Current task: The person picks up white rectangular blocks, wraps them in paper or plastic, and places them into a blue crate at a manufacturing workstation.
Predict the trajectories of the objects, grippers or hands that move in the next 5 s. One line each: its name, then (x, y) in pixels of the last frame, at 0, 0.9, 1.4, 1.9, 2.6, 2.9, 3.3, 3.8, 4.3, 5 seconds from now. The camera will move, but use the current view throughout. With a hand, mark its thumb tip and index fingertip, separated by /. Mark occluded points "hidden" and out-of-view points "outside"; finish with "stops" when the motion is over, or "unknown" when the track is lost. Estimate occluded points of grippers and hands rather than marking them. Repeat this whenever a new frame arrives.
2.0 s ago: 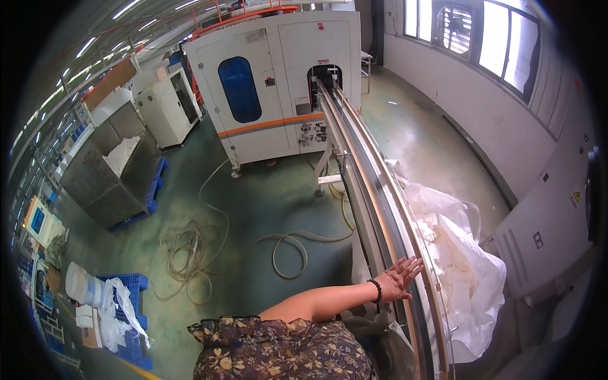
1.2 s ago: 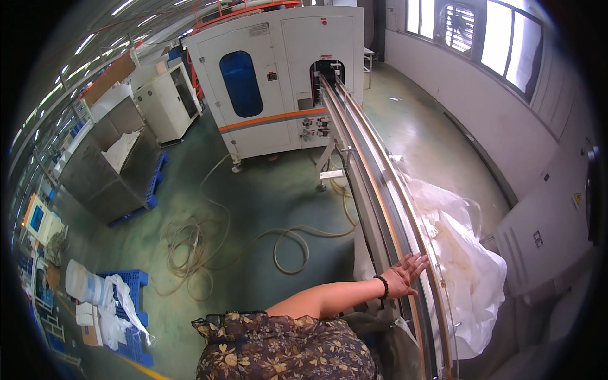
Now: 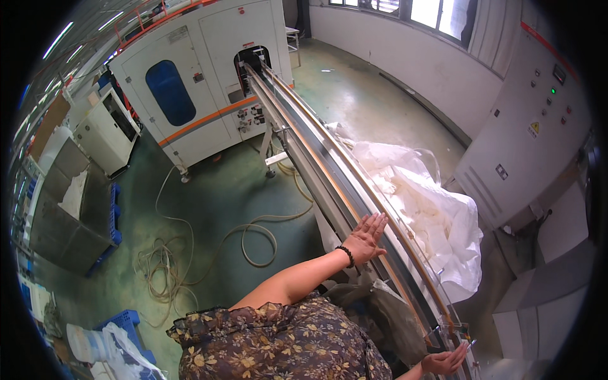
left hand: (384, 251)/(385, 218) (382, 253)/(380, 234) (383, 256)/(376, 241) (384, 253)/(378, 242) (383, 250)/(378, 236) (379, 247)/(375, 234) (378, 246)/(376, 229) (380, 248)/(377, 230) (380, 251)/(386, 237) (264, 240)/(264, 238)
right hand: (455, 350)/(467, 341) (450, 350)/(448, 349) (427, 293)/(428, 300) (429, 300)/(429, 307) (431, 290)/(431, 297) (426, 286)/(424, 296) (426, 283)/(425, 292) (428, 287)/(428, 292) (440, 291)/(444, 296) (446, 305)/(444, 312)

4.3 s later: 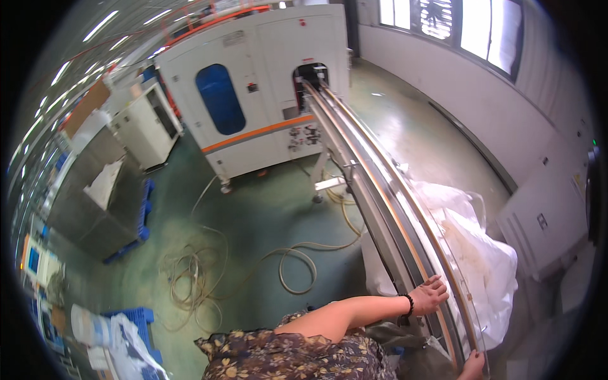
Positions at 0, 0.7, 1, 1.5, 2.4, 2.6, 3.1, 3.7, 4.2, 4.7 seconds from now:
white tissue stack: hidden hidden hidden hidden (389, 209) (418, 269) hidden hidden hidden hidden
left hand: (438, 309)/(447, 297) (316, 273)/(317, 271) (244, 288)/(244, 293) (354, 239)/(355, 241) (385, 191)/(375, 186) (417, 263)/(406, 263) (518, 313)/(528, 306) (447, 258)/(447, 258) (424, 204)/(425, 200) (419, 195)/(421, 189)
right hand: (475, 350)/(477, 354) (476, 363)/(473, 369) (474, 366)/(468, 371) (459, 367)/(457, 369) (436, 286)/(428, 290) (432, 276)/(425, 278) unknown

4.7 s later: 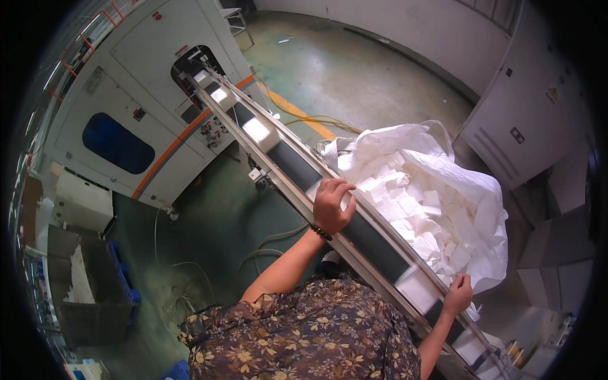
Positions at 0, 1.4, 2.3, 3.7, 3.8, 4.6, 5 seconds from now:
white tissue stack: hidden (228, 102) (360, 233) hidden hidden hidden hidden
left hand: (353, 197)/(353, 188) (314, 153)/(317, 143) (351, 235)/(344, 219) (369, 223)/(365, 193) (368, 223)/(365, 193) (361, 226)/(359, 194) (360, 225)/(361, 195)
right hand: (461, 275)/(458, 277) (460, 277)/(456, 279) (454, 311)/(454, 308) (443, 254)/(443, 253) (442, 253)/(442, 253) (442, 253)/(439, 255) (441, 256)/(438, 258)

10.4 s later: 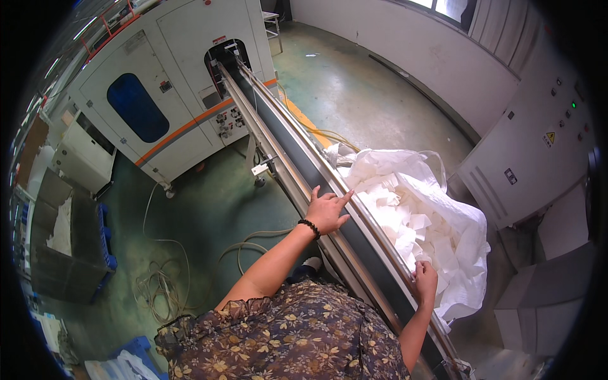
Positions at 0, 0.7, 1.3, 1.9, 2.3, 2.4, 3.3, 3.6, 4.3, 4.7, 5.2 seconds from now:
white tissue stack: hidden hidden hidden hidden hidden hidden (269, 101) (295, 156) (436, 272) (465, 250) (461, 245)
left hand: (346, 216)/(351, 190) (346, 217)/(349, 192) (347, 216)/(352, 189) (349, 216)/(354, 189) (348, 216)/(353, 189) (349, 215)/(354, 189) (327, 175)/(330, 166) (291, 152)/(283, 140) (411, 264)/(412, 280) (427, 236)/(436, 255) (425, 238)/(438, 255)
right hand: (418, 263)/(415, 265) (418, 262)/(416, 265) (418, 260)/(416, 263) (419, 261)/(417, 262) (419, 261)/(416, 263) (419, 263)/(417, 264) (417, 273)/(416, 269) (368, 267)/(365, 264) (453, 303)/(425, 296) (468, 291)/(446, 277) (474, 284)/(449, 268)

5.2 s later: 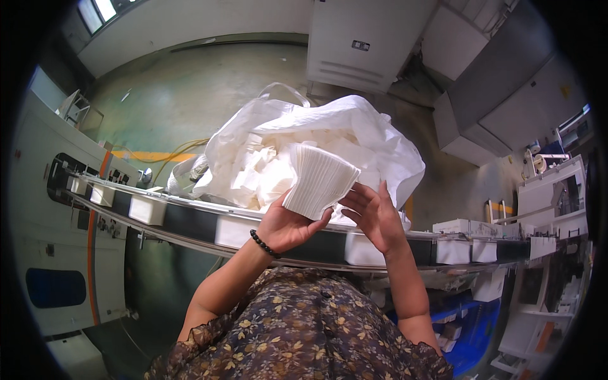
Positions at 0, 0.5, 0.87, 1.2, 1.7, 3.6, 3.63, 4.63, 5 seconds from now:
white tissue stack: hidden hidden hidden hidden hidden (267, 245) (270, 247) (294, 240) (296, 229)
left hand: (297, 184)/(323, 187) (281, 166)/(323, 195) (260, 178)/(282, 179) (245, 188)/(259, 186) (218, 189)/(231, 185) (256, 266)/(248, 223) (259, 268)/(250, 225) (240, 212)/(277, 207) (251, 202)/(277, 193)
right hand: (386, 180)/(348, 185) (387, 193)/(373, 193) (357, 196)/(350, 196) (339, 202)/(335, 202) (344, 202)/(345, 203) (322, 242)/(321, 229) (322, 239)/(320, 223) (344, 226)/(324, 209) (330, 225)/(331, 197)

